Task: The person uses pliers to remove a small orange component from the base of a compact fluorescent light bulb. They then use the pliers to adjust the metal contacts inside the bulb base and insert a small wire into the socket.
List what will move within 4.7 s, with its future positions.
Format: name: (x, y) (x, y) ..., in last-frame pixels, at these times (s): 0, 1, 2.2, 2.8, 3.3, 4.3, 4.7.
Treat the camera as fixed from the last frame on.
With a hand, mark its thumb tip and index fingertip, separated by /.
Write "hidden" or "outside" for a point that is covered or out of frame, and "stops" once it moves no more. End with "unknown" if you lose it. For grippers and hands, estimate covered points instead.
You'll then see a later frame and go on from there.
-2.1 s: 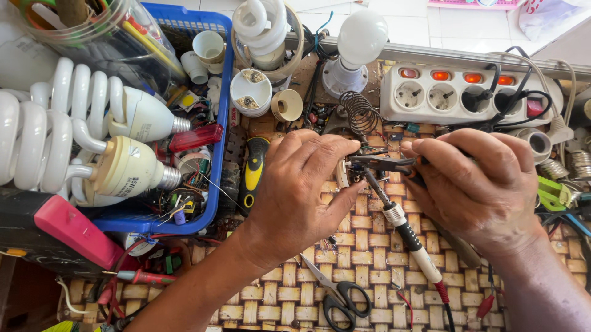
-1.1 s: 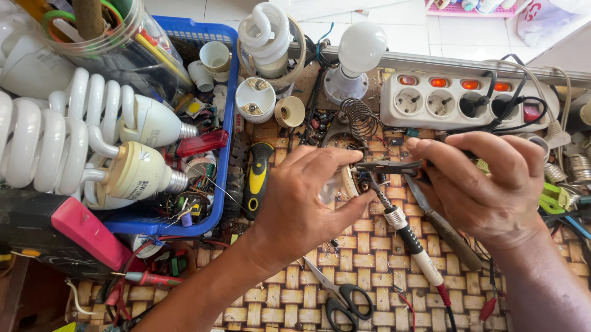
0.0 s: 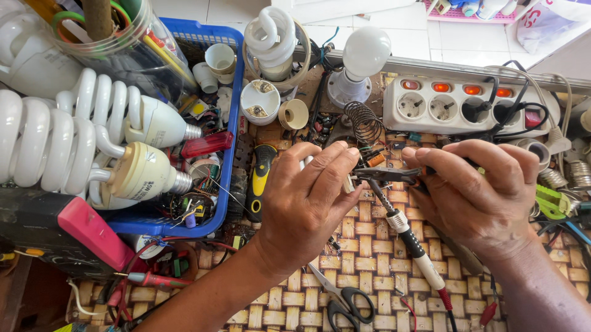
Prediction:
right hand: (407, 183)/(417, 177) (404, 186)/(409, 169) (394, 182)/(406, 181) (406, 180)/(418, 180) (400, 177)/(418, 181) (401, 181)/(428, 188) (403, 178)/(427, 183)

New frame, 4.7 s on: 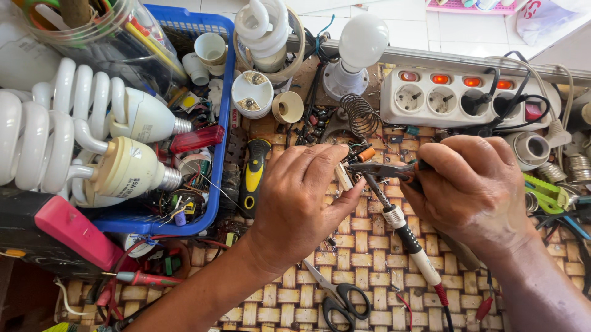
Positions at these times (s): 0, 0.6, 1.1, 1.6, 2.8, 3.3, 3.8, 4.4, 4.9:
needle-nose pliers with dark handles: (395, 172) (386, 172) (389, 168) (400, 162) (373, 193) (372, 195) (367, 194) (376, 191) (377, 187)
small fluorescent bulb with exposed circuit board: (344, 175) (342, 176) (342, 176) (339, 171) (326, 166) (329, 166) (333, 165) (333, 166) (327, 165)
left hand: (361, 180)/(345, 149) (360, 175)/(344, 147) (360, 176)/(346, 148) (357, 171)/(345, 141) (345, 159)/(323, 134) (341, 164)/(325, 134) (339, 165)/(330, 138) (342, 160)/(334, 137) (339, 159)/(328, 138)
right hand: (402, 174)/(426, 180) (387, 177)/(413, 188) (391, 175)/(416, 191) (396, 170)/(427, 185) (374, 209)/(358, 221) (372, 209)/(347, 210) (377, 206)/(367, 242) (374, 206)/(379, 217) (375, 200)/(403, 218)

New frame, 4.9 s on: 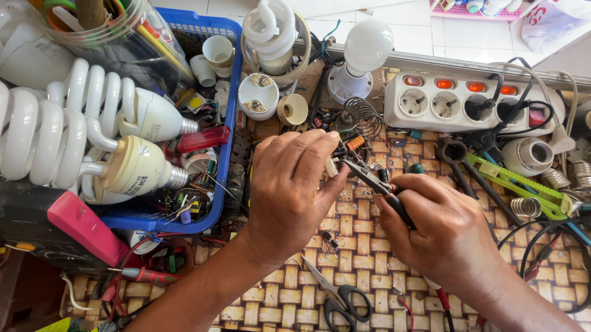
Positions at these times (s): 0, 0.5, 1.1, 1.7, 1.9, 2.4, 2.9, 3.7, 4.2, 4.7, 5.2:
needle-nose pliers with dark handles: (381, 188) (386, 180) (376, 184) (379, 186) (380, 185) (382, 185) (384, 181) (385, 178) (382, 182) (387, 175) (414, 166)
left hand: (345, 160)/(335, 139) (348, 155)/(333, 136) (347, 158)/(333, 136) (347, 162)/(336, 141) (348, 161)/(337, 142) (347, 167)/(337, 140) (348, 163)/(336, 139) (356, 167)/(342, 141) (345, 168)/(337, 139) (356, 166)/(340, 140) (355, 161)/(337, 135)
right hand: (380, 201)/(407, 220) (386, 192)/(403, 205) (376, 200)/(381, 201) (378, 203)/(401, 221) (380, 202)/(404, 224) (380, 199)/(400, 209) (382, 196)/(406, 209) (384, 190)/(410, 205) (381, 194)/(405, 205) (386, 186)/(413, 203) (396, 180)/(409, 176)

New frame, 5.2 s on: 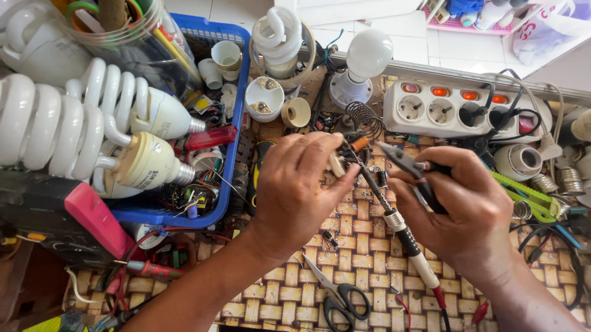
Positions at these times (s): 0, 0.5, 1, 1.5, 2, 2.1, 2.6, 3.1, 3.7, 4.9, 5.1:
needle-nose pliers with dark handles: (412, 168) (393, 164) (380, 177) (387, 182) (399, 206) (428, 206) (397, 181) (390, 183) (405, 181) (401, 186) (400, 186)
small fluorescent bulb with exposed circuit board: (336, 164) (355, 183) (354, 188) (356, 188) (354, 172) (351, 174) (347, 178) (352, 175) (348, 177) (353, 185) (353, 186)
left hand: (356, 163)/(340, 138) (368, 187)/(359, 160) (364, 193)/(349, 173) (371, 189)/(356, 166) (360, 184)/(352, 153) (363, 180)/(353, 150) (364, 178)/(352, 153) (362, 176)/(351, 153) (375, 181)/(354, 155) (380, 191)/(363, 162) (381, 192)/(364, 163)
right hand: (394, 181)/(407, 178) (373, 181)/(380, 173) (376, 189)/(383, 190) (378, 197)/(386, 197) (372, 219)/(388, 208) (393, 223)/(434, 228) (397, 188)/(415, 199) (389, 192)/(403, 195) (403, 188)/(427, 201) (397, 193)/(415, 191) (397, 191)/(415, 189)

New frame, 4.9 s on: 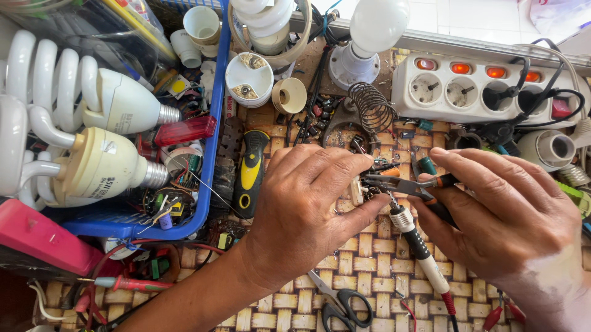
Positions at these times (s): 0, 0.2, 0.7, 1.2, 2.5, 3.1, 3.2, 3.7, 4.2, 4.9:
left hand: (389, 195)/(370, 161) (389, 197)/(370, 163) (388, 198)/(370, 163) (386, 194)/(371, 162) (381, 199)/(368, 169) (385, 199)/(369, 168) (383, 197)/(370, 167) (382, 199)/(368, 168) (379, 198)/(369, 169) (386, 208)/(372, 177)
right hand: (409, 196)/(430, 194) (408, 194)/(431, 191) (408, 196)/(432, 193) (410, 204)/(436, 207) (412, 195)/(445, 212) (414, 195)/(435, 199) (414, 197)/(433, 197) (412, 200)/(433, 204) (411, 199)/(440, 211) (426, 195)/(442, 189)

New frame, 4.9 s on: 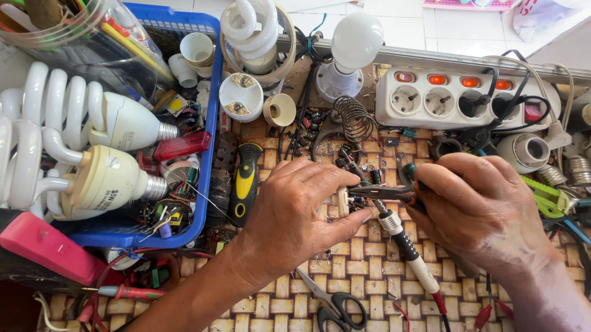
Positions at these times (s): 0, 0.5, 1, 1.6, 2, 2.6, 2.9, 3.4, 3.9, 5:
needle-nose pliers with dark handles: (393, 193) (402, 197) (477, 175) (394, 190) (394, 189) (392, 190) (393, 190) (397, 189) (399, 187) (400, 192)
left hand: (370, 211)/(355, 182) (374, 227)/(367, 199) (373, 214)/(357, 178) (374, 197)/(353, 169) (372, 198)/(354, 168) (370, 197)/(354, 170) (369, 196)/(354, 170) (372, 205)/(358, 173) (374, 206)/(357, 176) (366, 190)/(347, 165)
right hand: (408, 198)/(423, 192) (411, 181)/(425, 175) (460, 176)/(466, 167) (394, 195)/(416, 198) (396, 196)/(416, 199) (395, 196)/(416, 200) (394, 197)/(416, 198) (412, 192)/(424, 186) (414, 188)/(431, 191) (400, 198)/(420, 206)

